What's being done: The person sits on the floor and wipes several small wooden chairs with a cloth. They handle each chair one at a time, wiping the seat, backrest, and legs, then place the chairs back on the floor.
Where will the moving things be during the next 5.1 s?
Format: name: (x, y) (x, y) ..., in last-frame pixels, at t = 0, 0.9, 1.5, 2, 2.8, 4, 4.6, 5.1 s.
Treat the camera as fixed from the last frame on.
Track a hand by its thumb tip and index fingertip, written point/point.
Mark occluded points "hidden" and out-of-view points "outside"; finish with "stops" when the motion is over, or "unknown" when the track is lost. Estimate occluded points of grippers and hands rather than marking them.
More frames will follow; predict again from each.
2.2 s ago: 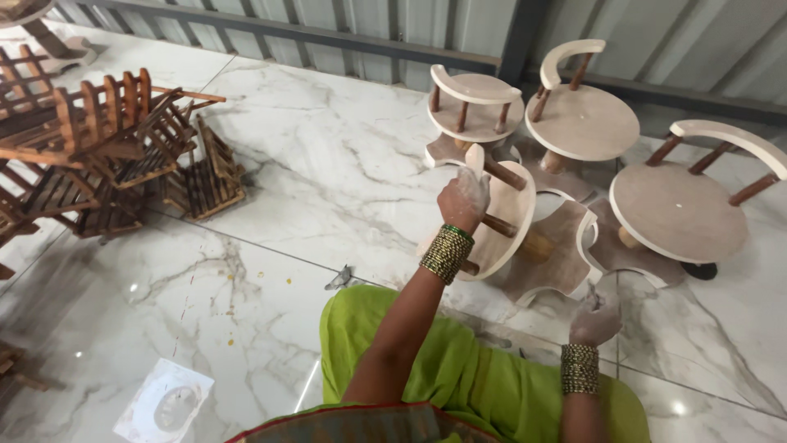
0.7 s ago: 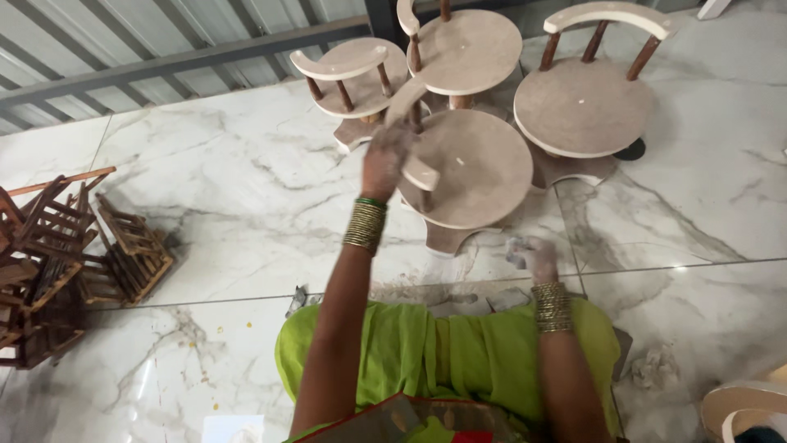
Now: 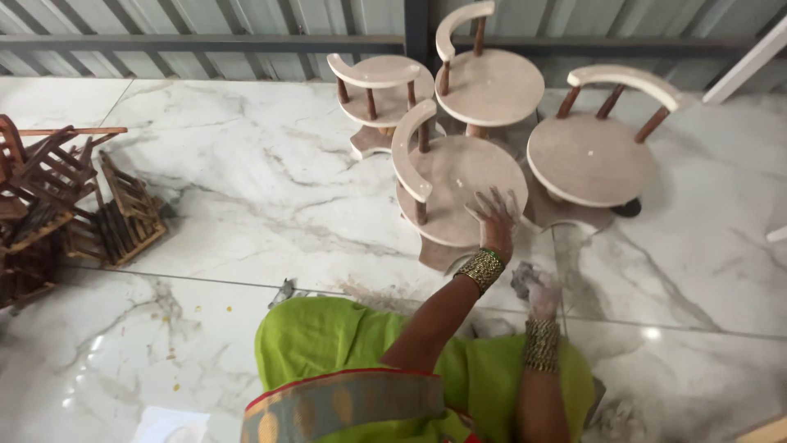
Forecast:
small round wooden chair: (455, 191) (351, 200) (333, 211) (334, 209) (332, 206) (383, 184) (419, 200) (421, 201)
small grey cloth: (524, 279) (483, 233) (410, 190) (486, 257) (521, 274) (517, 271) (522, 272) (515, 274)
left hand: (517, 220)/(513, 181) (321, 217)/(329, 176) (316, 224)/(307, 189) (314, 221)/(305, 192) (317, 188)/(292, 164) (402, 193)/(407, 165) (459, 255)/(470, 222) (394, 218)/(389, 193)
right hand: (518, 258)/(514, 254) (480, 229)/(485, 219) (403, 186)/(398, 179) (472, 252)/(479, 247) (511, 261)/(512, 250) (511, 260)/(514, 251) (515, 258)/(520, 250) (509, 261)/(511, 254)

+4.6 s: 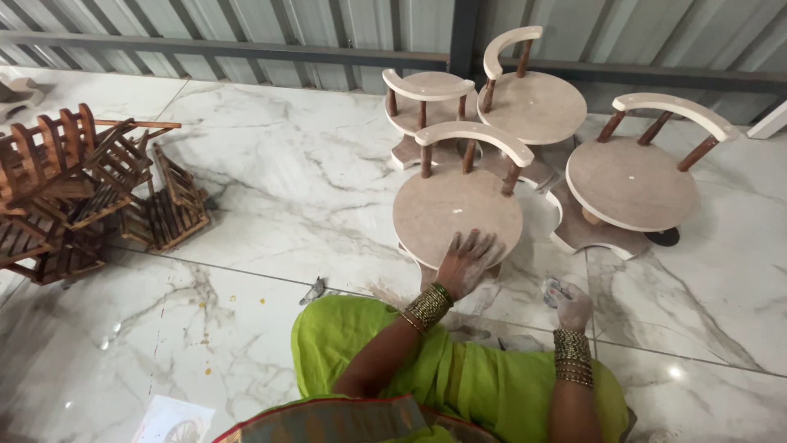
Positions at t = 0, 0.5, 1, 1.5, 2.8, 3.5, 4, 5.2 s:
small round wooden chair: (457, 212) (456, 211) (343, 189) (301, 178) stops
small round wooden chair: (631, 182) (631, 182) (631, 182) (634, 186) (513, 249) (514, 247) (515, 251) (517, 252)
small grey cloth: (553, 292) (546, 294) (545, 290) (601, 243) (566, 311) (554, 202) (519, 181) (520, 237)
left hand: (491, 269)/(505, 238) (429, 228)/(426, 203) (330, 217)/(336, 210) (315, 207)/(323, 202) (460, 252)/(438, 227) (484, 271)/(473, 256) stops
right hand: (547, 278)/(552, 270) (540, 280)/(542, 273) (538, 276)/(540, 271) (621, 220)/(616, 223) (552, 286)/(550, 294) (563, 183)/(579, 183) (520, 161)/(529, 159) (524, 227)/(530, 242)

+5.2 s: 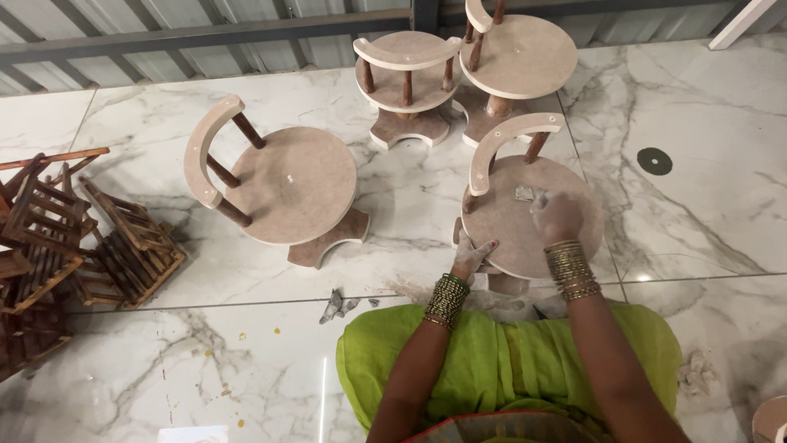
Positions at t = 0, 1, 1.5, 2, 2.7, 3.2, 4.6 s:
small round wooden chair: (526, 212) (525, 210) (525, 209) (527, 207) (526, 203) (460, 213) (348, 166)
small grey cloth: (531, 197) (520, 183) (560, 165) (504, 151) (524, 188) (535, 209) (427, 104)
left hand: (497, 240)/(479, 225) (495, 238)/(479, 221) (495, 237)/(476, 219) (496, 235)/(474, 218) (501, 220)/(507, 214) (458, 246)/(452, 223) (305, 182)/(311, 185)
right hand: (534, 187)/(542, 200) (512, 185)/(512, 178) (564, 136)/(557, 144) (495, 136)/(497, 138) (598, 198)/(601, 189) (531, 193)/(531, 192) (415, 102)/(420, 82)

